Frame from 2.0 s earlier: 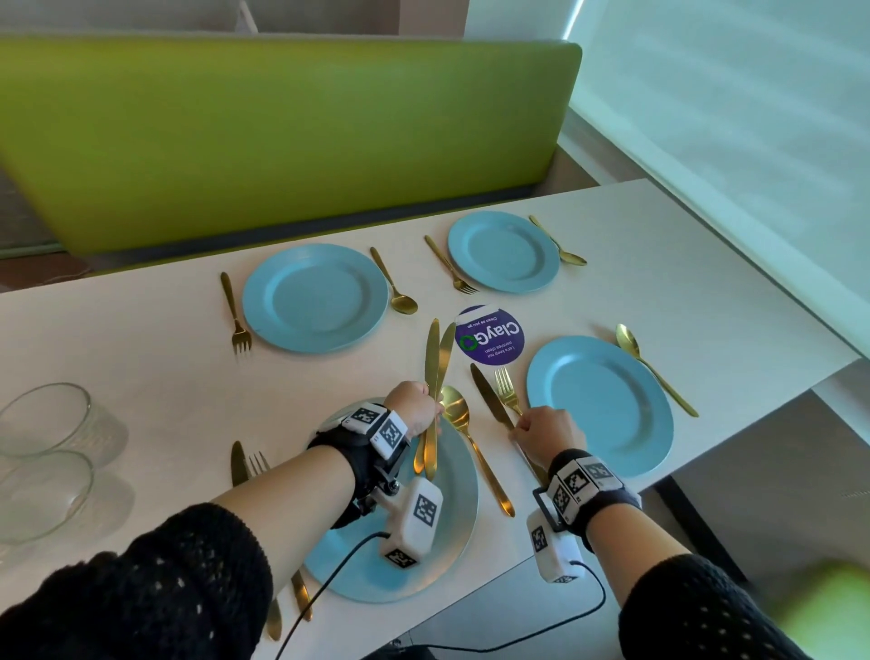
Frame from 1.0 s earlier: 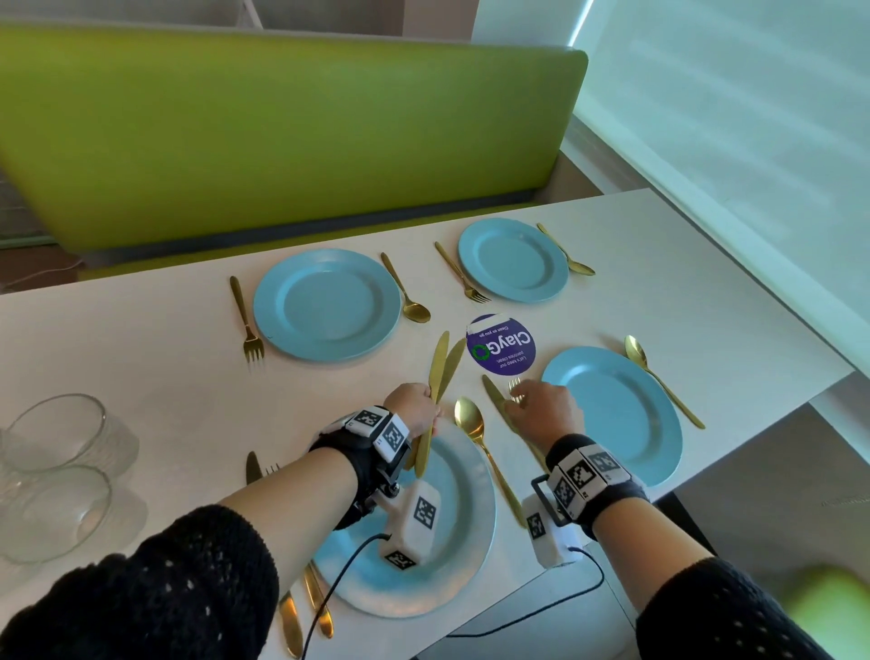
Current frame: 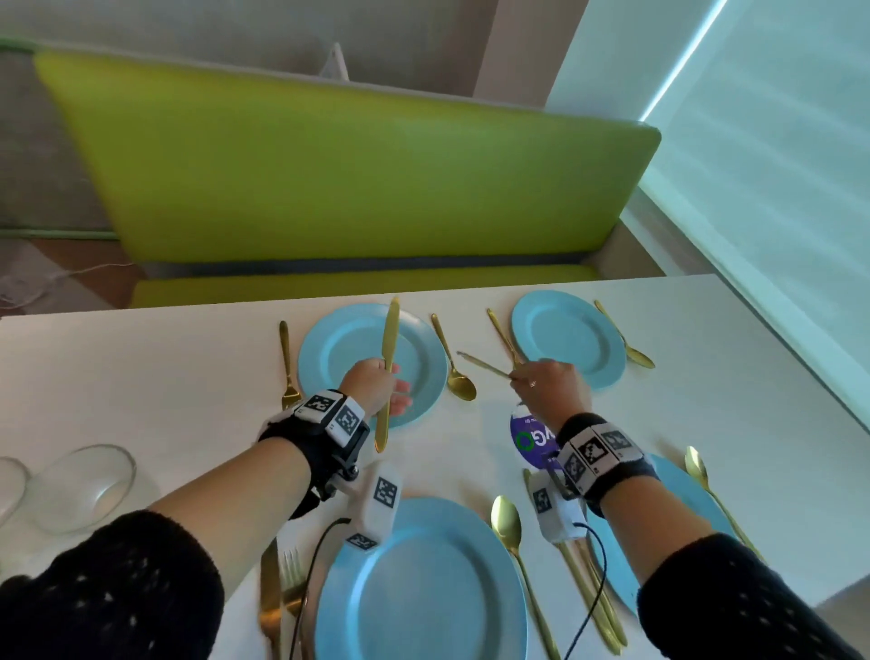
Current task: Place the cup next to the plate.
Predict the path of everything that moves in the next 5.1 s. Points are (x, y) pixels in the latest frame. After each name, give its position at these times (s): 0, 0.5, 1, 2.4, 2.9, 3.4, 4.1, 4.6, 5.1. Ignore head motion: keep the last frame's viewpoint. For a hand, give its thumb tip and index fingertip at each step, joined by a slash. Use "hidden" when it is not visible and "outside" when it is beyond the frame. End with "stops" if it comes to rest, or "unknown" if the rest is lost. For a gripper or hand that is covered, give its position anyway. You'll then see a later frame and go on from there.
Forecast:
gold knife: (506, 374) (494, 343) (493, 339) (504, 359) stops
gold knife: (386, 374) (363, 346) (371, 345) (379, 384) (283, 496) (257, 480) (261, 377) (270, 372) (272, 369)
left hand: (389, 377)/(400, 370) (365, 352)/(376, 344) (373, 350)/(382, 342) (370, 397)/(382, 389) (272, 520)/(293, 459) (191, 424)/(220, 400) (157, 338)/(168, 332) (182, 335)/(192, 329) (173, 338)/(184, 333)
right hand: (517, 381)/(510, 381) (504, 352)/(505, 359) (500, 347)/(499, 352) (436, 368)/(429, 356) (279, 529)/(276, 528) (252, 476)/(257, 472) (271, 377)/(272, 381) (276, 365)/(283, 369) (279, 366)/(288, 366)

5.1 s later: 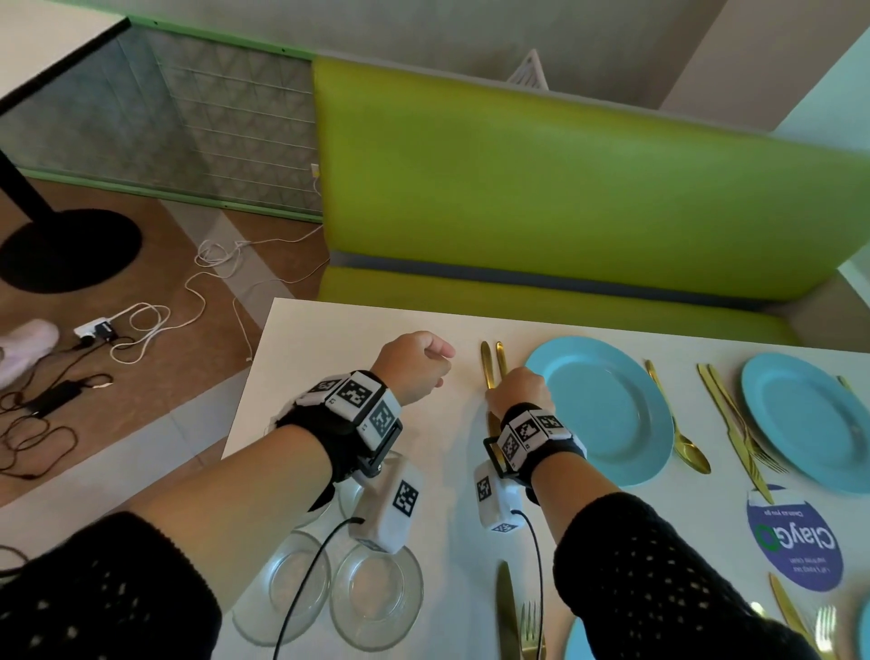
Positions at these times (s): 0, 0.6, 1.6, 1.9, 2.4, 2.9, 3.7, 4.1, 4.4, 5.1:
gold knife: (491, 392) (493, 411) stops
clear drinking glass: (281, 588) hidden (286, 582) (286, 588) (496, 635) (790, 530) (849, 503) (852, 511) (862, 520) outside
clear drinking glass: (375, 595) hidden (373, 596) (391, 605) outside outside outside outside outside outside
left hand: (446, 357)/(454, 353) (496, 508)/(505, 505) (308, 656)/(266, 541) (304, 644)/(269, 554) outside/(476, 584) (817, 597)/(748, 488) (869, 549)/(807, 476) outside/(815, 481) outside/(824, 487) outside/(833, 503)
right hand: (502, 391)/(506, 392) (495, 545)/(508, 528) (338, 642)/(404, 548) (361, 644)/(419, 565) outside/(683, 642) outside outside outside outside outside

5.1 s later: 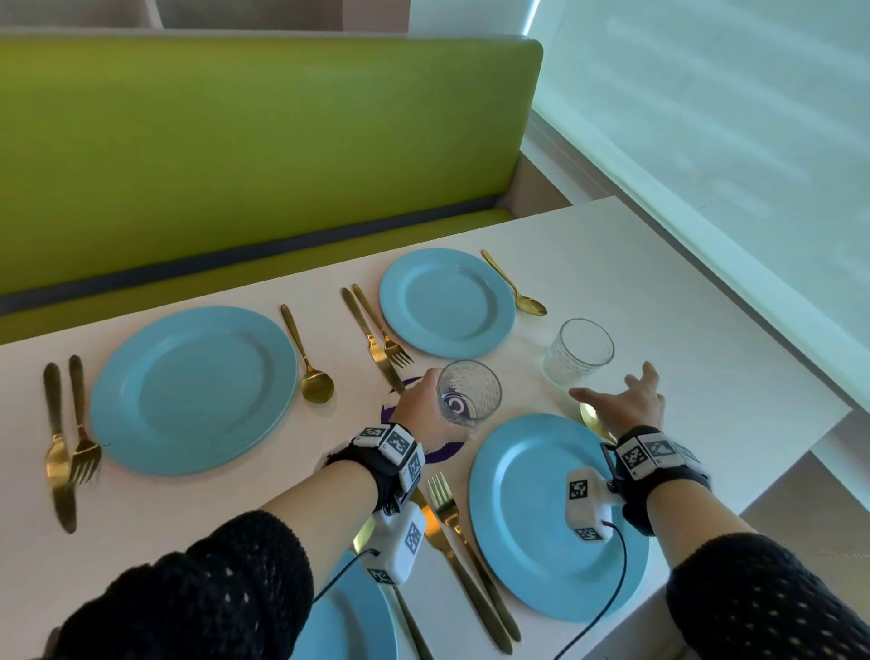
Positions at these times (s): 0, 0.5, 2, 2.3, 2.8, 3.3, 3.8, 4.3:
clear drinking glass: hidden hidden outside outside (17, 552) (149, 519) (155, 523) (139, 545)
clear drinking glass: outside outside outside outside (315, 459) (355, 437) (354, 441) (350, 445)
left hand: (476, 432)/(444, 374) (357, 473)/(326, 417) outside outside (75, 591)/(63, 495) (178, 559)/(159, 474) (181, 565)/(165, 483) (166, 586)/(154, 492)
right hand: (576, 389)/(647, 365) (530, 465)/(615, 427) outside outside/(3, 538) (272, 484)/(366, 447) (321, 465)/(391, 434) (314, 479)/(392, 433) (333, 501)/(412, 446)

